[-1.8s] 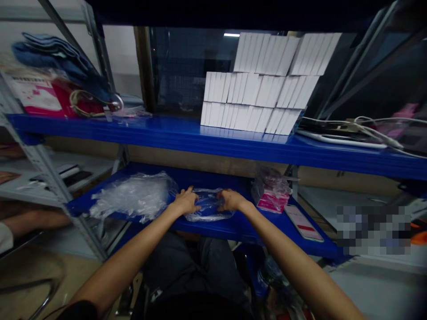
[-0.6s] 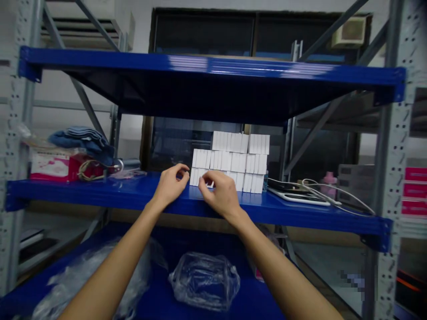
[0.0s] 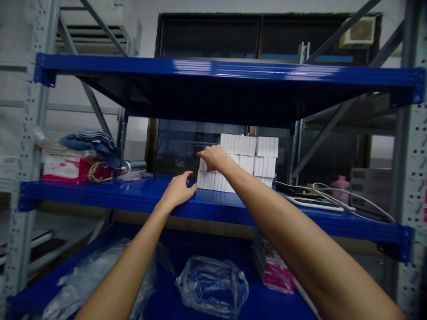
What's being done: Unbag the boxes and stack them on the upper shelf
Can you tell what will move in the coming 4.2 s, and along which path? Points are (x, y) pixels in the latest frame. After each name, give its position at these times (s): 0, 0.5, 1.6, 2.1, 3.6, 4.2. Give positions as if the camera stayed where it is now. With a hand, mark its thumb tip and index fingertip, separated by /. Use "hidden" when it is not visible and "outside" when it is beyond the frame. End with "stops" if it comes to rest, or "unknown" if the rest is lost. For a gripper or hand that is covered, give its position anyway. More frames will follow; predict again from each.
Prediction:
bundle of white boxes: (205, 164) (199, 160) (222, 293) (214, 288) (213, 285) (220, 299)
clear plastic bag: (212, 286) (212, 286) (212, 286) hidden (213, 294) (219, 296)
left hand: (196, 184)/(193, 172) (187, 160)/(172, 154) outside/(204, 265) (204, 308)/(189, 262) (189, 277)/(191, 275) (211, 286)/(212, 265)
right hand: (209, 168)/(199, 158) (212, 176)/(201, 159) (251, 276)/(243, 256) (233, 300)/(235, 256) (242, 281)/(238, 272) (239, 294)/(237, 282)

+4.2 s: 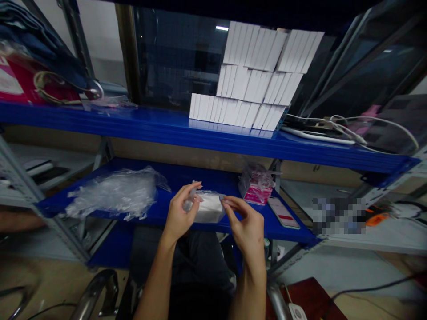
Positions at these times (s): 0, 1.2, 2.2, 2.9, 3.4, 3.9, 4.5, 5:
bundle of white boxes: (207, 207) (197, 204) (200, 207) (224, 183) (228, 180) (232, 182) (232, 186) (232, 186)
clear plastic bag: (207, 205) (197, 206) (200, 205) (224, 183) (228, 180) (232, 182) (232, 186) (232, 186)
clear plastic bag: hidden hidden hidden hidden hidden hidden (156, 179) (189, 189)
left hand: (200, 199)/(203, 186) (204, 212)/(208, 210) (185, 197)/(180, 195) (198, 204)/(198, 198) (202, 205)/(202, 200) (198, 201)/(199, 195) (147, 194)/(147, 187) (176, 199)/(179, 194)
right hand: (224, 204)/(223, 197) (204, 205)/(201, 194) (222, 202)/(222, 199) (223, 192)/(233, 186) (222, 186)/(235, 179) (224, 190)/(230, 184) (170, 184)/(169, 183) (206, 200)/(202, 197)

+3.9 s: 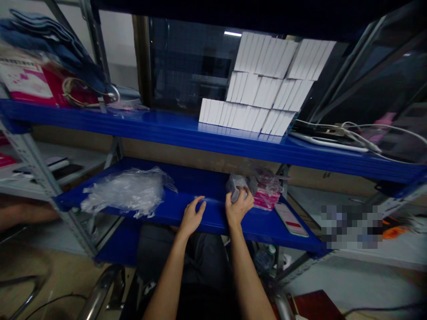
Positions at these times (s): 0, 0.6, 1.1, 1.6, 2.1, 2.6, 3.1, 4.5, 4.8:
clear plastic bag: hidden (163, 179) (196, 190) (204, 196) (208, 206) (211, 205) (210, 202) (202, 208) (203, 202)
left hand: (205, 203)/(206, 197) (155, 193)/(156, 187) (183, 199)/(186, 195) (203, 207)/(206, 205) (190, 202)/(185, 184) (201, 212)/(209, 210) (188, 197)/(190, 186) (188, 203)/(185, 188) (180, 219)/(185, 186)
right hand: (231, 193)/(236, 188) (177, 185)/(177, 184) (213, 202)/(209, 199) (214, 209)/(211, 202) (220, 213)/(209, 210) (224, 218)/(211, 212) (226, 206)/(230, 191) (223, 213)/(210, 211) (222, 220)/(218, 195)

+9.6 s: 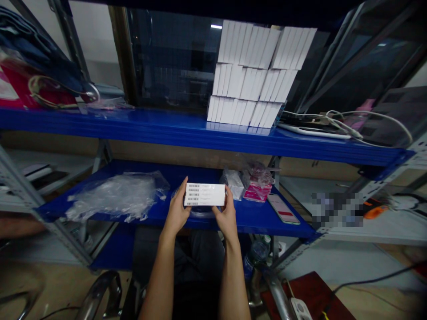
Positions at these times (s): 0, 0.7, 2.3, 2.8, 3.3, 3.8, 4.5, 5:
bundle of white boxes: (205, 195) (200, 197) (207, 202) (200, 205) (204, 200) (202, 199) (206, 205) (192, 224)
clear plastic bag: (203, 211) (199, 210) (209, 201) (200, 214) (199, 212) (202, 204) (204, 202) (193, 218)
left hand: (192, 203)/(187, 177) (178, 206)/(179, 198) (200, 218)/(193, 196) (195, 228)/(192, 204) (184, 221)/(186, 217) (185, 203)/(184, 206) (172, 196)/(171, 204) (186, 196)/(192, 186)
right hand: (212, 203)/(224, 184) (220, 209)/(220, 203) (220, 179)/(220, 175) (205, 217)/(195, 195) (209, 211)/(200, 188) (202, 204)/(196, 183) (226, 168)/(220, 162) (209, 191)/(208, 179)

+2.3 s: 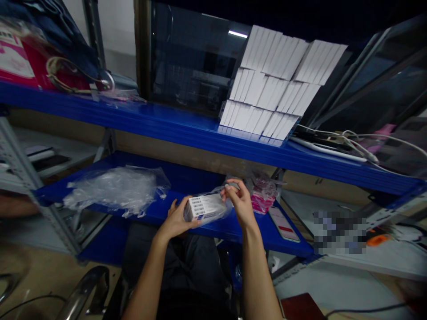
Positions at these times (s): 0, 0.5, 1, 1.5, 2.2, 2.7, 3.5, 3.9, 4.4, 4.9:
bundle of white boxes: (208, 206) (200, 208) (205, 204) (203, 203) (208, 210) (195, 230) (205, 216) stops
clear plastic bag: (211, 206) (198, 219) (200, 217) (206, 211) (209, 210) hidden (240, 228) (226, 223) (217, 225) (218, 224)
left hand: (199, 222)/(194, 199) (193, 232)/(191, 206) (183, 223)/(185, 219) (187, 205)/(186, 208) (175, 196)/(172, 204) (192, 199)/(198, 189) (214, 204)/(215, 190) (209, 199)/(214, 200) (207, 197)/(207, 211) (206, 197)/(200, 188)
right hand: (226, 186)/(226, 181) (205, 222)/(196, 197) (209, 216)/(202, 191) (203, 208)/(199, 186) (233, 175)/(228, 168) (217, 197)/(216, 184) (208, 194)/(201, 185) (224, 197)/(220, 190) (214, 201)/(213, 204) (202, 218)/(208, 204)

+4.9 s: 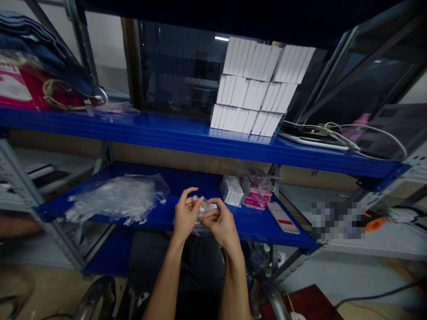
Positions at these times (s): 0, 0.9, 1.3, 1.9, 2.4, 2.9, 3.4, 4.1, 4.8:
bundle of white boxes: (202, 218) (203, 218) (200, 221) (198, 216) (196, 212) (198, 213) (230, 184) (239, 181) (239, 181)
clear plastic bag: (202, 216) (203, 215) (200, 218) (198, 215) (196, 212) (198, 213) (229, 183) (239, 181) (239, 181)
left hand: (203, 198)/(197, 190) (207, 207)/(205, 204) (199, 204)/(200, 203) (193, 202)/(195, 202) (179, 201)/(178, 205) (180, 200)/(176, 202) (222, 187)/(220, 179) (207, 190)/(209, 188) (133, 193)/(140, 189)
right hand: (201, 219)/(206, 204) (208, 198)/(201, 199) (201, 206)/(200, 201) (205, 197)/(203, 202) (213, 202)/(211, 206) (204, 224)/(208, 201) (225, 191)/(240, 184) (223, 182)/(222, 178) (169, 196)/(166, 187)

